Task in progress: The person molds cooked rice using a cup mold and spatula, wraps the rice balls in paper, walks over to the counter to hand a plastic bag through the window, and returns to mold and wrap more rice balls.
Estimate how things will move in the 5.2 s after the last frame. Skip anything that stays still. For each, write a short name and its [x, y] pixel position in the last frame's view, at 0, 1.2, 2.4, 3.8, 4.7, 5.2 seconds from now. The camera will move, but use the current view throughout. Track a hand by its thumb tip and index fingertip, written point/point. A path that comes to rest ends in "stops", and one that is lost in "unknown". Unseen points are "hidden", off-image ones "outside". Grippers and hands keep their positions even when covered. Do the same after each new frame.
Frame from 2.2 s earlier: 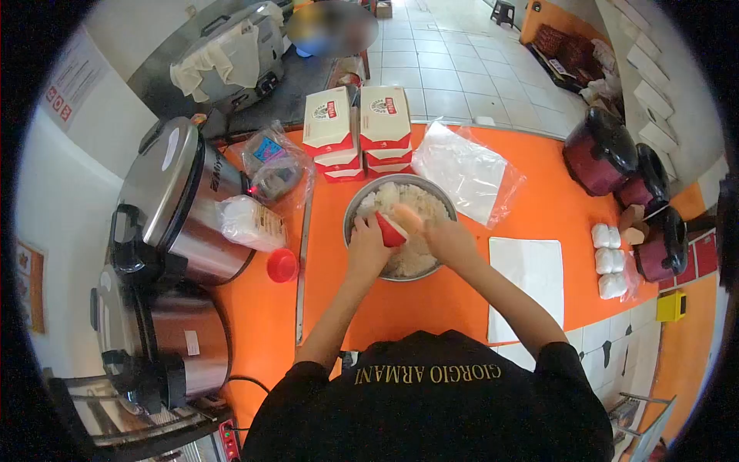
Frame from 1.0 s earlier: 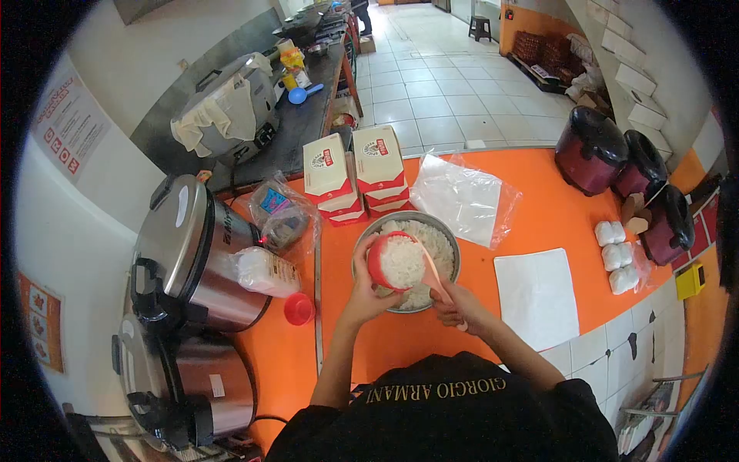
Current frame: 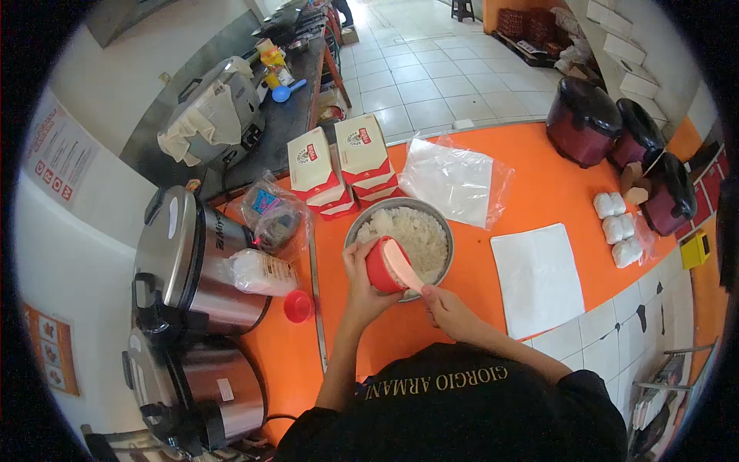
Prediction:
red cup mold: [387, 266] [365, 287] [617, 269] [672, 253] stops
pink rice spatula: [405, 270] [408, 260] [423, 256] stops
white wrapping paper for a rice ball: [537, 278] [537, 278] [540, 280] [543, 296] [544, 286] [543, 283]
left hand: [407, 285]/[373, 237] [385, 294]/[323, 258] [517, 328]/[517, 322] [520, 298]/[511, 291] [550, 291]/[541, 273] [550, 289]/[542, 259]
right hand: [423, 287]/[425, 305] [404, 254]/[404, 254] [589, 271]/[606, 259] [571, 283]/[569, 291] [578, 300]/[574, 293] [565, 256]/[558, 248]

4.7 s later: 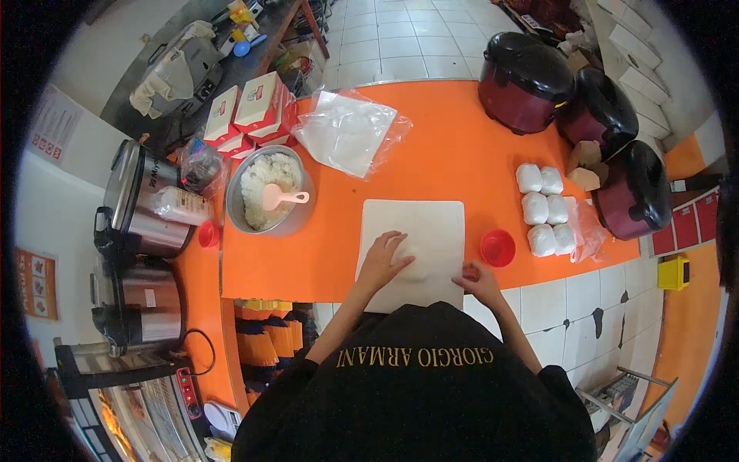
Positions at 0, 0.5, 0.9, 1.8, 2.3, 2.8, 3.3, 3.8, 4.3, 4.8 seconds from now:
red cup mold: [497, 247] [497, 247] [497, 247] [497, 247] [497, 247] [497, 247] [497, 247] [497, 247] [497, 247] [431, 207]
white wrapping paper for a rice ball: [416, 249] [412, 246] [413, 263] [411, 260] [416, 268] [444, 252] [500, 248] [504, 249] [515, 241] [511, 241]
left hand: [412, 256]/[405, 233] [409, 252]/[396, 217] [382, 271]/[388, 266] [391, 259]/[393, 239] [400, 262]/[395, 254] [415, 246]/[427, 234] [456, 278]/[457, 241] [410, 284]/[423, 259] [400, 268]/[406, 243] [357, 258]/[361, 239]
right hand: [455, 276]/[458, 267] [444, 221]/[438, 211] [447, 273]/[444, 270] [430, 247]/[431, 243] [422, 275]/[434, 264] [454, 242]/[438, 236] [510, 241]/[497, 230] [507, 244]/[521, 237] [509, 248]/[521, 226] [467, 233]/[475, 219]

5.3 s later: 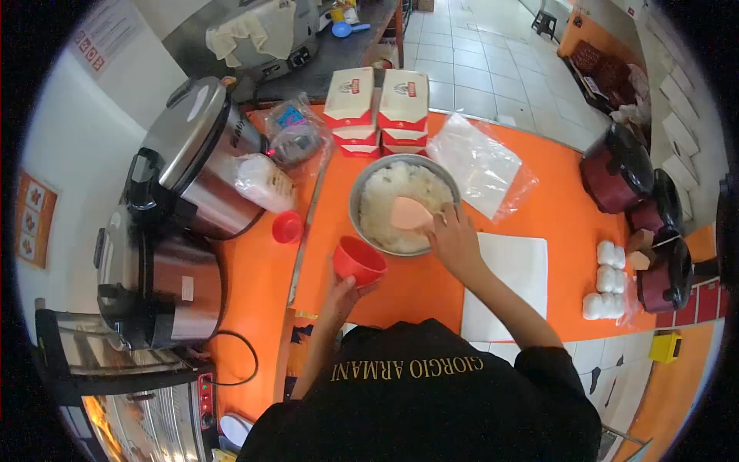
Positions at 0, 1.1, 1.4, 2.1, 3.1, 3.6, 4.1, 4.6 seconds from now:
red cup mold: [359, 261] [384, 207] [389, 205] [398, 207] [393, 210] [391, 206] [393, 203] [387, 198]
pink rice spatula: [418, 216] [442, 180] [406, 197] [425, 211] [405, 212] [415, 204] [426, 206] [414, 209]
left hand: [352, 274]/[346, 243] [381, 224]/[378, 186] [382, 220]/[380, 184] [393, 222]/[402, 186] [400, 223]/[382, 184] [403, 234]/[390, 178] [400, 231]/[388, 168] [396, 230]/[388, 169]
right hand: [428, 231]/[435, 217] [449, 179]/[455, 182] [416, 194]/[419, 194] [425, 218]/[437, 215] [420, 227]/[425, 221] [429, 223]/[427, 228] [442, 228]/[430, 243] [433, 232]/[422, 249]

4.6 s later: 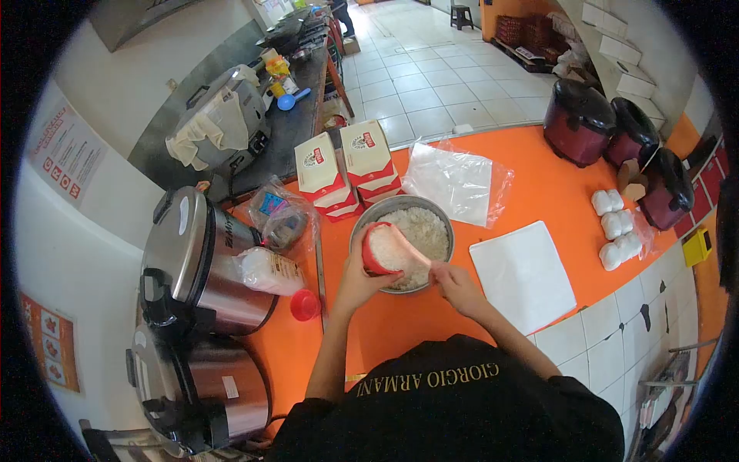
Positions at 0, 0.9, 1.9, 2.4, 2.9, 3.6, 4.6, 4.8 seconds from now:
red cup mold: [383, 249] [381, 260] [383, 280] [538, 275] [585, 261] [627, 247] stops
pink rice spatula: [411, 248] [402, 264] [433, 262] [426, 260] stops
white wrapping paper for a rice ball: [523, 277] [523, 277] [523, 277] [523, 277] [523, 277] [528, 281] [521, 296] [529, 295]
left hand: [401, 274]/[375, 224] [398, 279]/[373, 232] [406, 311]/[353, 241] [453, 336]/[451, 278] [513, 332]/[513, 328] [523, 313]/[520, 301] [502, 311]/[494, 298] [539, 301]/[532, 281]
right hand: [434, 263]/[431, 281] [421, 275]/[421, 281] [405, 272]/[403, 262] [528, 274]/[538, 258] [567, 258]/[587, 243] [565, 299]/[565, 289] [560, 286]/[560, 287] [570, 307]/[572, 304]

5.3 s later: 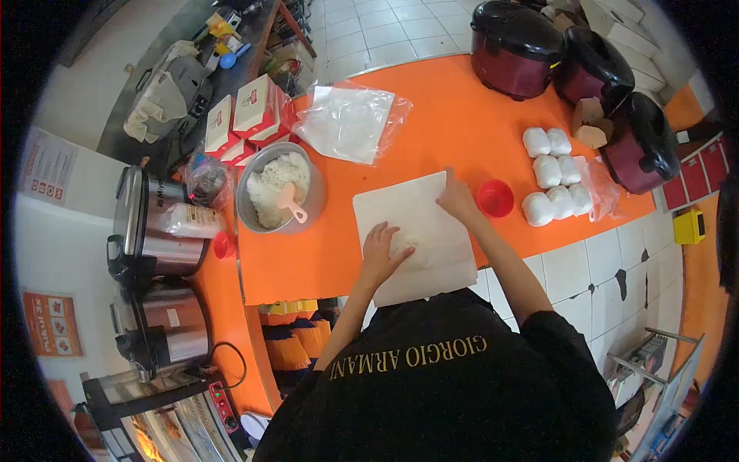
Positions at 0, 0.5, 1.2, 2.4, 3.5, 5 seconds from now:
red cup mold: [494, 199] [494, 199] [494, 199] [494, 199] [494, 199] [468, 194]
white wrapping paper for a rice ball: [416, 238] [415, 250] [416, 252] [435, 254] [503, 241] [538, 210]
stack of white paper sheets: hidden [405, 207] [405, 207] [405, 207] [405, 207] [402, 227]
left hand: [409, 247]/[394, 224] [389, 254]/[393, 237] [390, 264]/[391, 255] [418, 254]/[414, 245] [416, 269]/[416, 253] [408, 256]/[406, 234]
right hand: [438, 194]/[444, 174] [444, 251]/[440, 251] [444, 254]/[439, 244] [433, 248]/[428, 242] [503, 231]/[518, 219] [488, 208]/[497, 196]

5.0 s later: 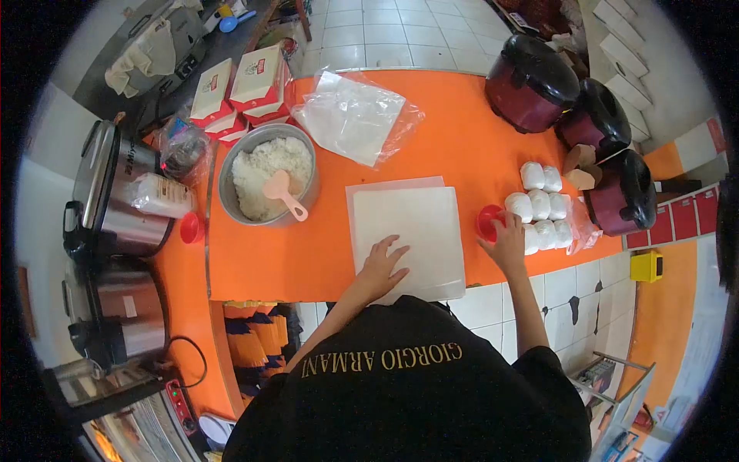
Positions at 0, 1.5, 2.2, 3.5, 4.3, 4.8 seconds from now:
red cup mold: [491, 222] [219, 190] [243, 171] [234, 170] [227, 179] [225, 185]
pink rice spatula: [284, 193] [260, 178] [264, 163] [252, 169] [262, 204] [238, 193]
left hand: [406, 269]/[406, 247] [204, 199]/[211, 176] [243, 193]/[230, 149] [234, 198]/[219, 142] [219, 206]/[211, 145] [229, 207]/[215, 156]
right hand: [486, 231]/[496, 222] [257, 181]/[271, 175] [263, 179]/[275, 176] [256, 186]/[265, 201] [269, 198]/[258, 221] [241, 208]/[250, 225]

